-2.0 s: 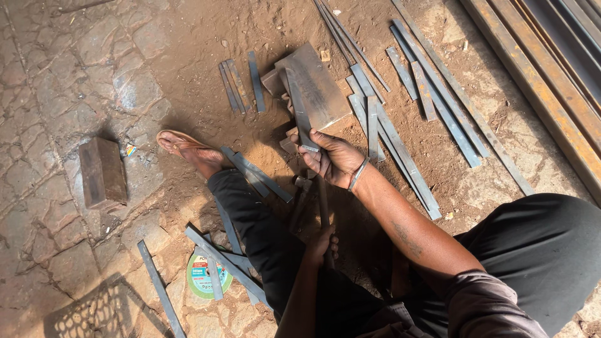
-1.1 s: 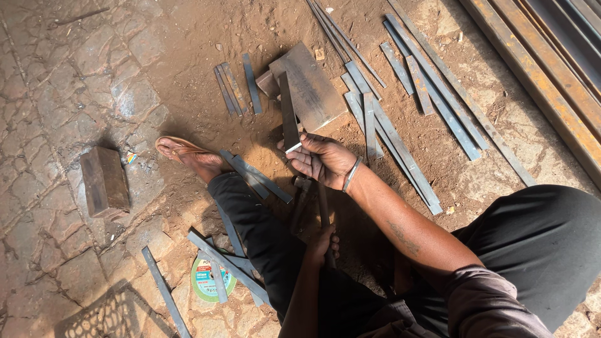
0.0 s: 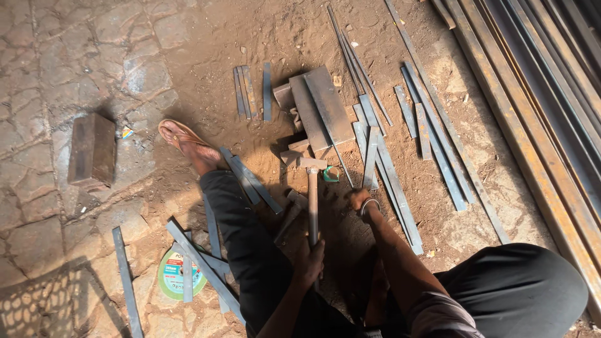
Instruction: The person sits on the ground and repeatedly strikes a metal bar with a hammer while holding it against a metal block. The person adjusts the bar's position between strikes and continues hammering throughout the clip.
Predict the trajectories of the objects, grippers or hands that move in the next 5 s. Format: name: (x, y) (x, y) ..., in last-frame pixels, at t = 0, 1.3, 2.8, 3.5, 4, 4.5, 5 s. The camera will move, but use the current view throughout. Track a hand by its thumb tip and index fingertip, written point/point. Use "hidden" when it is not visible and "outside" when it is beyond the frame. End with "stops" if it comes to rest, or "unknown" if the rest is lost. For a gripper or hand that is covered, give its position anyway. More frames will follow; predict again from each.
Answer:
wooden-handled hammer: (313, 205) (338, 204) (330, 229) (331, 235) (330, 235) (333, 232) (330, 226)
long flat metal bar: (330, 134) (320, 169) (318, 132) (318, 123) (319, 123) (316, 121) (328, 137)
left hand: (325, 240)/(323, 242) (338, 243)/(334, 236) (341, 245)/(335, 251) (344, 253)/(332, 246) (342, 253)/(330, 248) stops
right hand: (349, 199)/(353, 196) (339, 224)/(340, 226) (332, 166)/(316, 169) (334, 149)/(312, 152) (337, 149)/(319, 156) (329, 145)/(318, 154) (334, 181)/(332, 181)

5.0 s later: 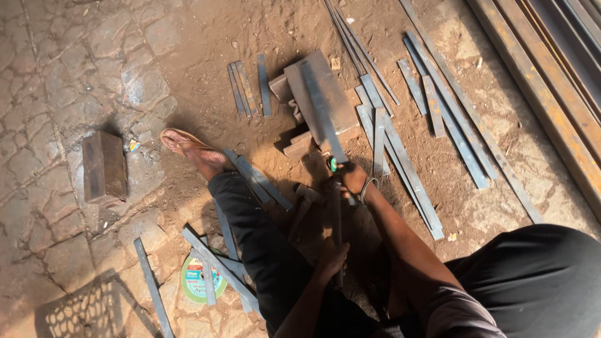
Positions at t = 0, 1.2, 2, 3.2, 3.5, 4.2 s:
wooden-handled hammer: (336, 218) (284, 127) (328, 225) (330, 228) (330, 226) (296, 184)
long flat metal bar: (327, 127) (316, 106) (303, 125) (298, 120) (297, 121) (333, 154)
left hand: (347, 244)/(337, 241) (310, 156)/(307, 165) (341, 239)/(335, 244) (343, 238)/(339, 237) (341, 238)/(337, 237) (320, 221)/(316, 222)
right hand: (337, 172)/(335, 172) (343, 157)/(345, 150) (327, 155)/(299, 154) (311, 157)/(288, 159) (314, 156)/(290, 159) (354, 215)/(362, 222)

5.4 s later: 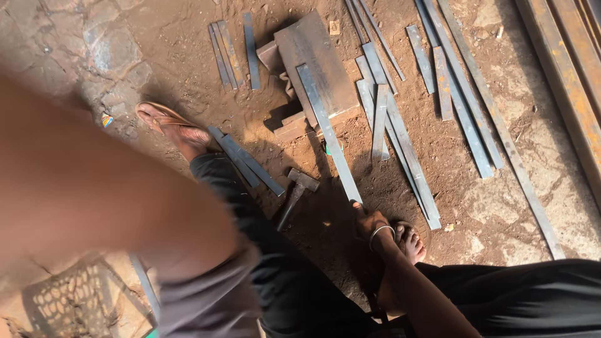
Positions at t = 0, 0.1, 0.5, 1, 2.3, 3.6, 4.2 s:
wooden-handled hammer: (85, 204) (64, 205) (237, 83) (307, 220) (324, 227) (324, 214) (320, 217)
long flat metal bar: (330, 135) (329, 134) (296, 154) (321, 111) (299, 112) (218, 206) (202, 230)
left hand: (211, 94)/(212, 105) (246, 69)/(242, 82) (274, 122)/(271, 138) (323, 237)/(317, 244) (337, 238)/(333, 246) (345, 234)/(341, 245) (344, 241)/(343, 253)
right hand: (356, 202)/(362, 215) (356, 202)/(362, 222) (339, 204)/(356, 213) (349, 186)/(352, 200) (311, 184)/(284, 183) (204, 293)/(203, 288) (174, 320)/(184, 309)

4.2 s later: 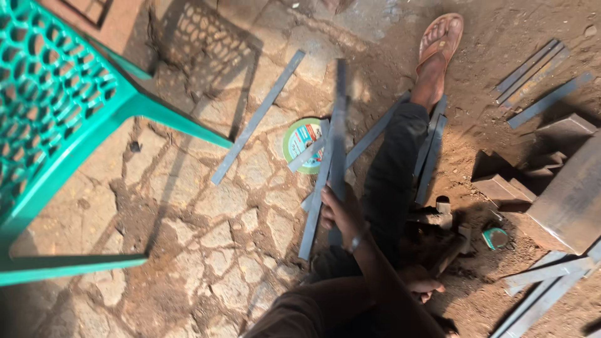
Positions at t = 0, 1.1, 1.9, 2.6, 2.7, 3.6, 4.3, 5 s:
wooden-handled hammer: (447, 257) (432, 270) (440, 284) (451, 283) (453, 283) (448, 284) (449, 282) outside
long flat metal bar: (338, 146) (265, 134) stops
short flat metal bar: (431, 160) (431, 160) (501, 179) (562, 220) (576, 226) (585, 228) (567, 216) (530, 221)
left hand: (441, 292)/(430, 296) (443, 302)/(424, 282) (441, 311)/(420, 316) (450, 312)/(434, 311) (451, 313)/(435, 310) (448, 313)/(430, 310) (447, 304)/(442, 304) (569, 249)/(570, 227)
right hand: (322, 190)/(325, 190) (424, 190)/(438, 187) (502, 230)/(504, 227) (556, 239)/(551, 235) (567, 242)/(562, 236) (586, 251)/(578, 233) (564, 245)/(551, 231) (502, 256)/(494, 255)

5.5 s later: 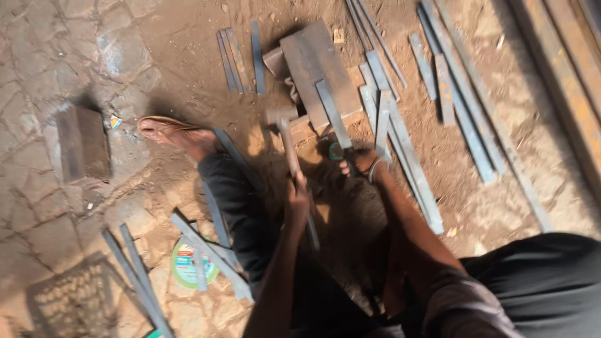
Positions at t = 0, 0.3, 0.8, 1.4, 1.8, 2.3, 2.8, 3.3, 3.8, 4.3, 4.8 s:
wooden-handled hammer: (292, 161) (315, 210) (310, 211) (310, 210) (310, 212) (312, 205) (310, 202) (261, 149) (220, 84) (297, 134) (311, 213)
short flat metal bar: (333, 115) (315, 107) (315, 101) (312, 103) (322, 105) (329, 79) (324, 104) (323, 109) (324, 108) (323, 114) (311, 111)
left hand: (302, 177)/(303, 175) (319, 214)/(320, 227) (314, 211)/(317, 222) (317, 210)/(321, 222) (316, 213)/(318, 229) (318, 208)/(319, 219) (318, 205)/(316, 217) (310, 149)/(307, 140) (287, 133)/(290, 123) (303, 151)/(310, 163) (314, 216)/(318, 227)
right hand: (346, 150)/(340, 156) (327, 124)/(313, 125) (328, 115)/(317, 122) (322, 113)/(313, 122) (324, 126)/(329, 107) (322, 82)/(327, 76) (333, 138)/(330, 141) (333, 140)/(335, 144) (336, 140)/(335, 151) (335, 146)/(334, 155) (320, 113)/(312, 126)

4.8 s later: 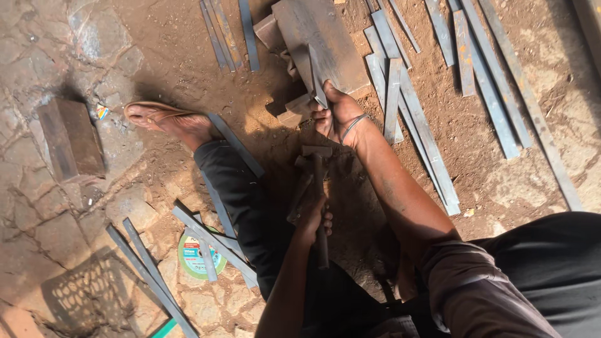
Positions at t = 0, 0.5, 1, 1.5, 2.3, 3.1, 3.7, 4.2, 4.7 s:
wooden-handled hammer: (319, 191) (317, 186) (166, 182) (301, 139) (321, 185) (295, 159) (299, 109) (314, 190) (314, 191)
short flat metal bar: (316, 77) (314, 71) (320, 63) (313, 70) (316, 68) (320, 68) (324, 74) (314, 75) (310, 71)
left hand: (322, 194)/(327, 206) (322, 190)/(326, 203) (298, 209)/(298, 173) (312, 153)/(312, 159) (332, 198)/(329, 203) (316, 205)/(321, 195) (307, 134)/(314, 148) (316, 197)/(322, 212) (316, 196)/(323, 211)
right hand: (328, 78)/(318, 96) (327, 75)/(313, 92) (339, 103)/(339, 117) (333, 105)/(339, 114) (327, 72)/(318, 89) (352, 122)/(344, 93) (339, 130)/(343, 103) (321, 88)/(315, 98) (325, 85)/(314, 83)

